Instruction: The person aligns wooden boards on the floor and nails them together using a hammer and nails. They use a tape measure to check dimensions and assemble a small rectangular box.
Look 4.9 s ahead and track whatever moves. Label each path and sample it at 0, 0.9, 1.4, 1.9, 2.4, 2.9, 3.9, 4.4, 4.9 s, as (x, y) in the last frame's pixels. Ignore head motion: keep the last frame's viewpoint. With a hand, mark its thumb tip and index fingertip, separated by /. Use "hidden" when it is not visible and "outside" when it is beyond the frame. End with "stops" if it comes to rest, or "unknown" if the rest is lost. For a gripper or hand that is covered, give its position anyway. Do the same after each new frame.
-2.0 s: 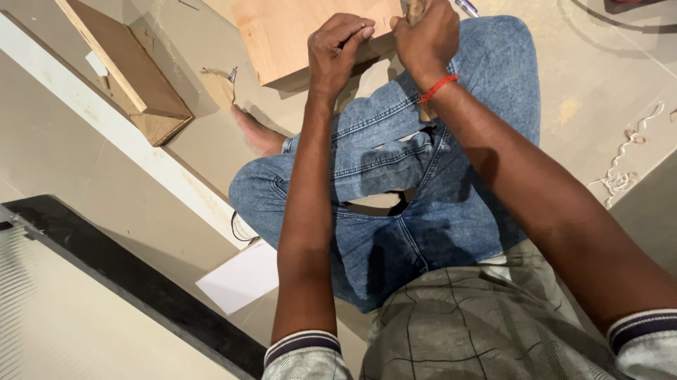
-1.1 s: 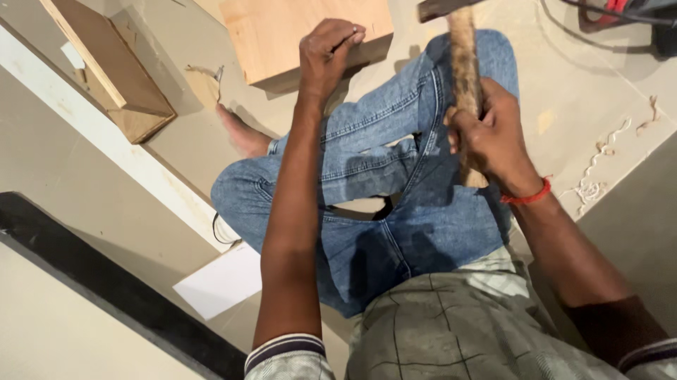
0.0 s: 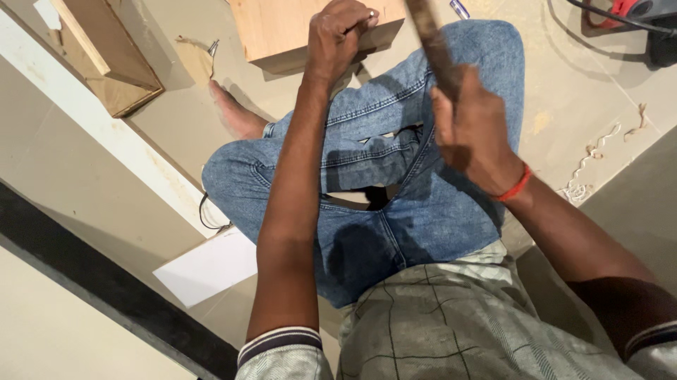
wooden-handled hammer: (434, 44) (541, 60) (535, 83) (534, 83) (534, 83) (534, 83) (534, 83) (527, 92) (563, 61)
light plywood box assembly: (301, 21) (301, 21) (301, 21) outside outside (320, 3) (325, 11) (318, 21) (319, 0)
small metal nail: (372, 16) (363, 5) outside (362, 12) (367, 24) (367, 23) (370, 24) (369, 32) (342, 29)
left hand: (363, 20)/(368, 14) (350, 5)/(355, 6) (351, 8)/outside (365, 20)/(369, 11) (262, 6)/(249, 11) (271, 12)/(263, 21) (273, 9)/(254, 16) (274, 19)/(264, 29) (258, 17)/(236, 20)
right hand: (435, 93)/(448, 89) (532, 74)/(522, 98) (536, 29)/(538, 44) outside outside/(390, 7) outside/(409, 4) outside (523, 118)/(535, 121) (520, 84)/(518, 79)

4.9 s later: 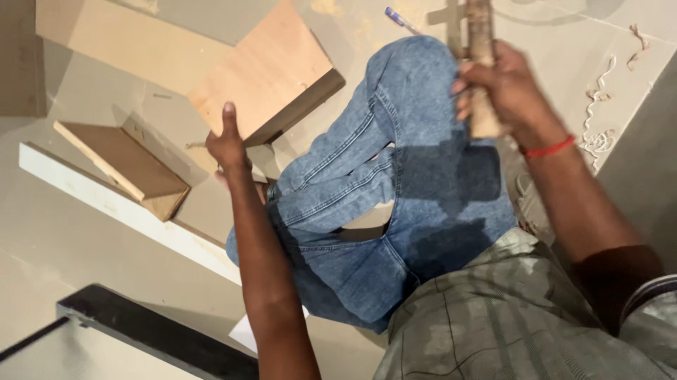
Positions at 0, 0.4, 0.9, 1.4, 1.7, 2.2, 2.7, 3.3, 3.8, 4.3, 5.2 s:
wooden-handled hammer: (480, 44) (375, 91) (376, 71) (336, 101) (349, 88) (336, 78) (343, 69) (336, 40) (335, 44) stops
light plywood box assembly: (267, 76) (266, 80) (271, 91) (275, 92) (277, 90) (268, 83) (269, 85) stops
small metal nail: (301, 84) (301, 89) (310, 81) (316, 77) (318, 78) (313, 70) (312, 71) stops
left hand: (230, 105)/(217, 113) (228, 106)/(215, 110) (229, 108)/(223, 112) (233, 104)/(236, 114) stops
right hand: (461, 74)/(460, 68) (372, 125)/(373, 117) (387, 124)/(389, 94) (373, 129)/(385, 117) (389, 112)/(396, 102) (374, 118)/(388, 108) (366, 101)/(380, 103) (332, 56)/(341, 41) (335, 57)/(337, 42) stops

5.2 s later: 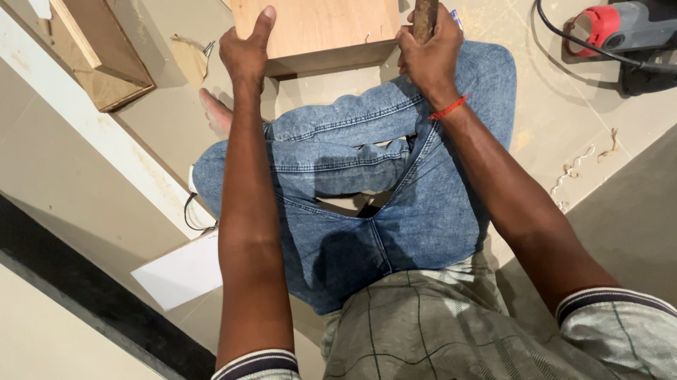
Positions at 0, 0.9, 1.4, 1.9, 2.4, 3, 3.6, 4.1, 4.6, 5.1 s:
wooden-handled hammer: (424, 19) (424, 25) (441, 56) (457, 64) (518, 48) (431, 69) (428, 57) (439, 52) (489, 48) (472, 65)
right hand: (401, 30)/(412, 19) (403, 30)/(413, 22) (431, 88)/(440, 87) (452, 120)/(450, 120) (477, 104)/(477, 108) (432, 129)/(437, 128) (432, 114)/(440, 120) (435, 123)/(443, 123) (462, 112)/(461, 122) (456, 102)/(457, 117)

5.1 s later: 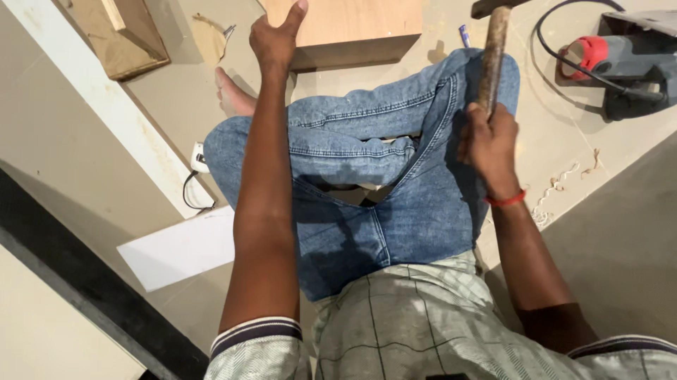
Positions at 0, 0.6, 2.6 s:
wooden-handled hammer: (492, 69) (536, 71) (531, 111)
left hand: (302, 3)/(291, 20) (300, 7)/(290, 17) (307, 50)/(286, 11)
right hand: (473, 102)/(472, 118) (502, 111)/(501, 123) unknown

